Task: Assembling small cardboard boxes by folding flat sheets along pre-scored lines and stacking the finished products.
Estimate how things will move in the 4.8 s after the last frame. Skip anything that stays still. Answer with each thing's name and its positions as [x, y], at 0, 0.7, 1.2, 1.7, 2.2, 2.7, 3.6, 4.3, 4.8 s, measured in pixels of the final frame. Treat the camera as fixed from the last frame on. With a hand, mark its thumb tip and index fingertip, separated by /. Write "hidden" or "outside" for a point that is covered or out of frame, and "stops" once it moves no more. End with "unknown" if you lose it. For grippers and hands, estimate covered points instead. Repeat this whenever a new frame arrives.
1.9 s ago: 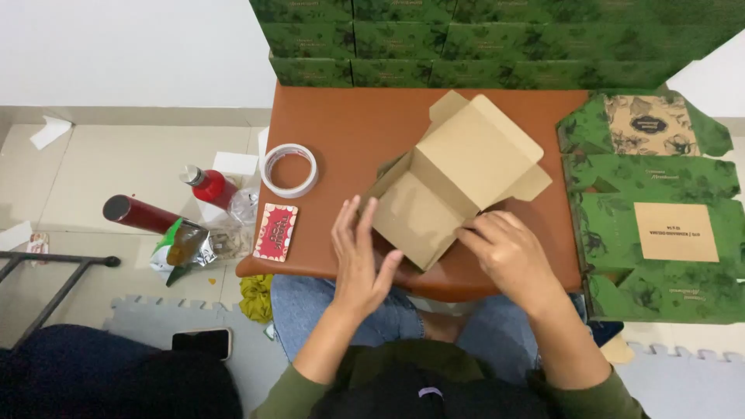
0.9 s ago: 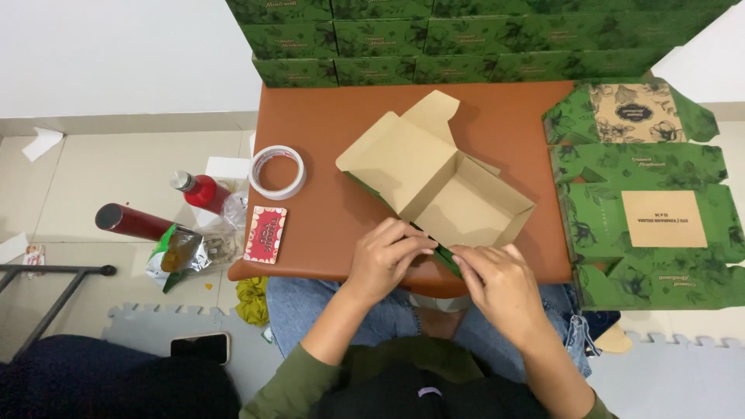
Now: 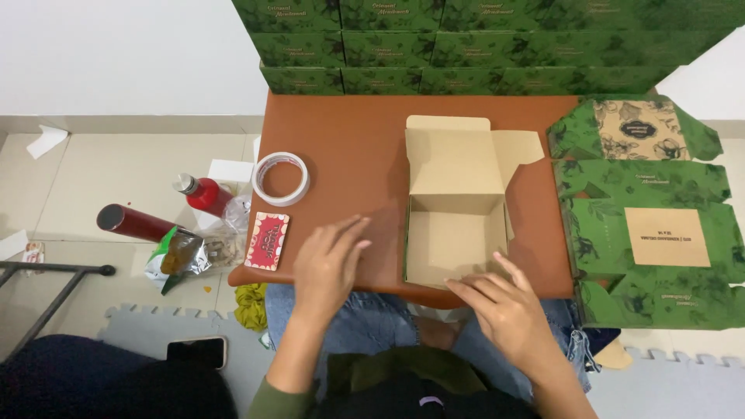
green and tan cardboard box: [456, 209] [456, 203] [456, 203] [456, 203] [456, 203] [456, 203] [460, 234] stops
red greeting card: [268, 241] [274, 234] [281, 231] [446, 269] [451, 218] [446, 227] [452, 232] hidden hidden
left hand: [365, 243]/[363, 221] [277, 256]/[273, 250] [280, 248]/[275, 245] [430, 278]/[428, 248] [431, 218]/[432, 226] [425, 229]/[423, 238] [398, 225]/[400, 192] [401, 262]/[411, 207] [415, 279]/[415, 254]
right hand: [472, 303]/[452, 278] [468, 301]/[448, 279] [449, 304]/[445, 276] [475, 276]/[467, 263] [455, 218]/[460, 231] [459, 233]/[459, 240] [527, 231]/[524, 192] [512, 279]/[502, 227] [514, 287]/[516, 261]

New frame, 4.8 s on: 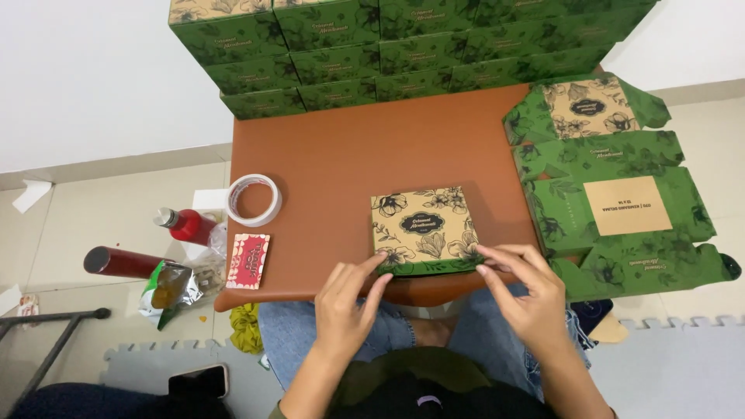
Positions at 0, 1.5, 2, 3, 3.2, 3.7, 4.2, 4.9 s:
green and tan cardboard box: [425, 230] [382, 194] outside outside stops
left hand: [386, 277]/[382, 253] [334, 252]/[336, 232] outside [228, 47]/outside [335, 219]/[330, 203] [448, 278]/[443, 235] [575, 252]/[567, 195] [585, 256]/[568, 195]
right hand: [483, 273]/[480, 248] [433, 238]/[428, 219] outside [315, 57]/outside [399, 209]/[396, 169] [454, 278]/[458, 234] [572, 278]/[595, 244] [590, 271]/[603, 237]

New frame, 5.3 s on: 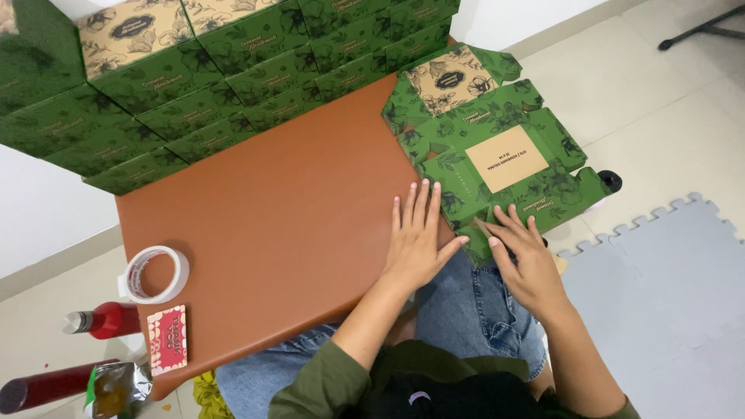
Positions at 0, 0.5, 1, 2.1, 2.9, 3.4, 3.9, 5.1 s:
flat green cardboard box sheet: [494, 147] [496, 139] [512, 125] [305, 229] [310, 220] [310, 222] [310, 221] [319, 241]
left hand: [469, 239]/[438, 187] [467, 240]/[424, 187] [412, 309]/[348, 263] [257, 339]/[251, 334] [260, 298]/[247, 290] [248, 302]/[234, 294] [252, 303]/[248, 292] [242, 324]/[233, 319]
right hand: [491, 241]/[481, 227] [589, 200]/[581, 182] [615, 180]/[606, 171] [383, 300]/[378, 288] [288, 331]/[283, 287] [356, 289]/[359, 247] [264, 343]/[254, 298] [376, 260]/[383, 221]

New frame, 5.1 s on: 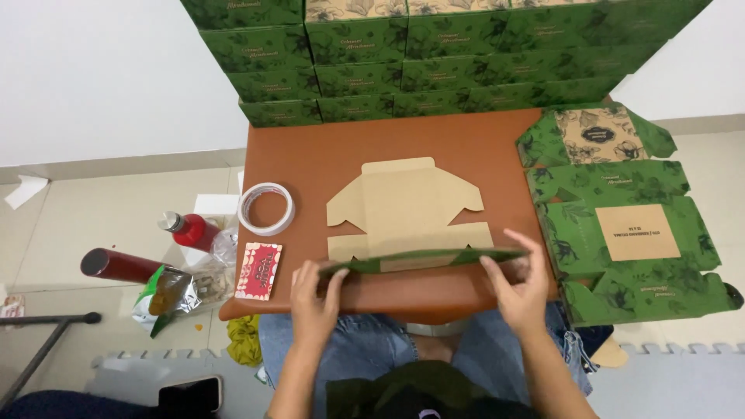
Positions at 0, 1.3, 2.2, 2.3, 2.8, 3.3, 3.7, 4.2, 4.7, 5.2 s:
flat green cardboard box sheet: [410, 227] [407, 224] [399, 239] [400, 239] [397, 239] [397, 239] [401, 239] [407, 238] [394, 246] [374, 241]
left hand: [344, 274]/[338, 266] [346, 240]/[331, 235] [417, 253]/[405, 216] [416, 252]/[409, 220] [417, 249]/[409, 217] [417, 252]/[409, 218] [435, 269]/[408, 217] [425, 250]/[398, 210] [356, 268]/[321, 218] [372, 260]/[366, 224]
right hand: [484, 265]/[507, 232] [452, 232]/[446, 207] [426, 293]/[453, 243] [425, 270]/[447, 229] [432, 250]/[447, 218] [443, 251]/[450, 224] [448, 228]/[428, 201] [477, 251]/[478, 228] [464, 244]/[467, 219] [390, 294]/[388, 254]

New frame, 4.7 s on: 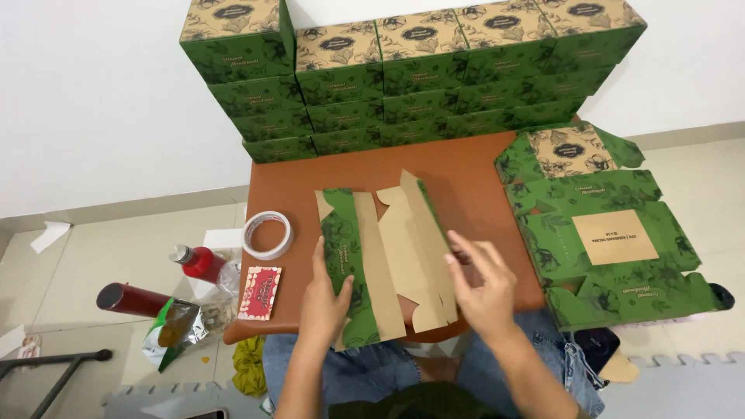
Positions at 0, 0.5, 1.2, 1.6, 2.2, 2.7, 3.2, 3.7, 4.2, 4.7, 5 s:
flat green cardboard box sheet: [384, 262] [367, 259] [377, 262] [371, 259] [376, 264] [377, 262] [399, 205] [398, 210] stops
left hand: [351, 285]/[318, 240] [367, 278]/[360, 245] [373, 279]/[370, 251] [371, 280]/[365, 248] [370, 278]/[369, 250] [377, 281]/[338, 246] [416, 297]/[413, 258] [387, 275]/[378, 234] [381, 309]/[390, 304] [411, 300]/[392, 308] [422, 296]/[395, 298]
right hand: [448, 256]/[447, 232] [385, 309]/[381, 271] [377, 245]/[384, 210] [401, 300]/[399, 264] [381, 210]/[388, 184] [423, 314]/[412, 282] [448, 158]/[447, 156] [460, 253]/[438, 232] [469, 295]/[450, 294] [446, 297]/[435, 287] [446, 312]/[436, 302]

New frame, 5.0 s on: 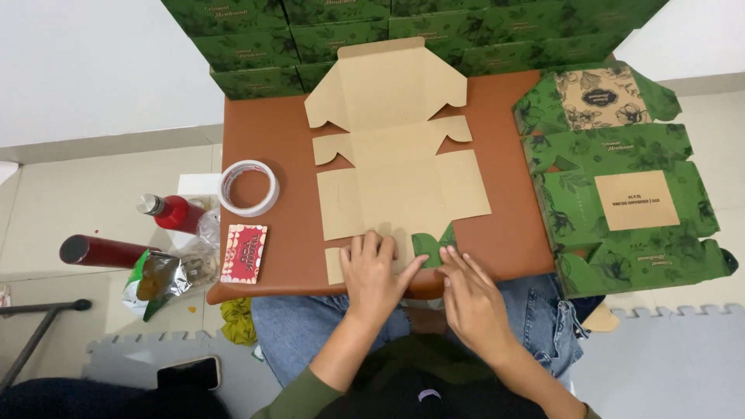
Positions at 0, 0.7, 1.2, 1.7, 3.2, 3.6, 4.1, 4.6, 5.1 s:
flat green cardboard box sheet: [397, 168] [395, 173] [388, 173] [389, 173] [392, 173] [388, 173] [391, 171] [388, 194] [391, 194]
left hand: [423, 259]/[393, 261] [425, 263]/[404, 206] [427, 265]/[411, 219] [427, 262]/[412, 218] [419, 318]/[390, 266] [406, 252]/[377, 215] [394, 263]/[381, 246] [392, 294]/[356, 267] [395, 291]/[383, 249]
right hand: [449, 278]/[439, 268] [439, 252]/[468, 226] [438, 223]/[430, 198] [438, 251]/[435, 221] [421, 238]/[429, 204] [419, 237]/[421, 203] [420, 238]/[424, 204] [419, 264]/[427, 229] [419, 265]/[428, 229]

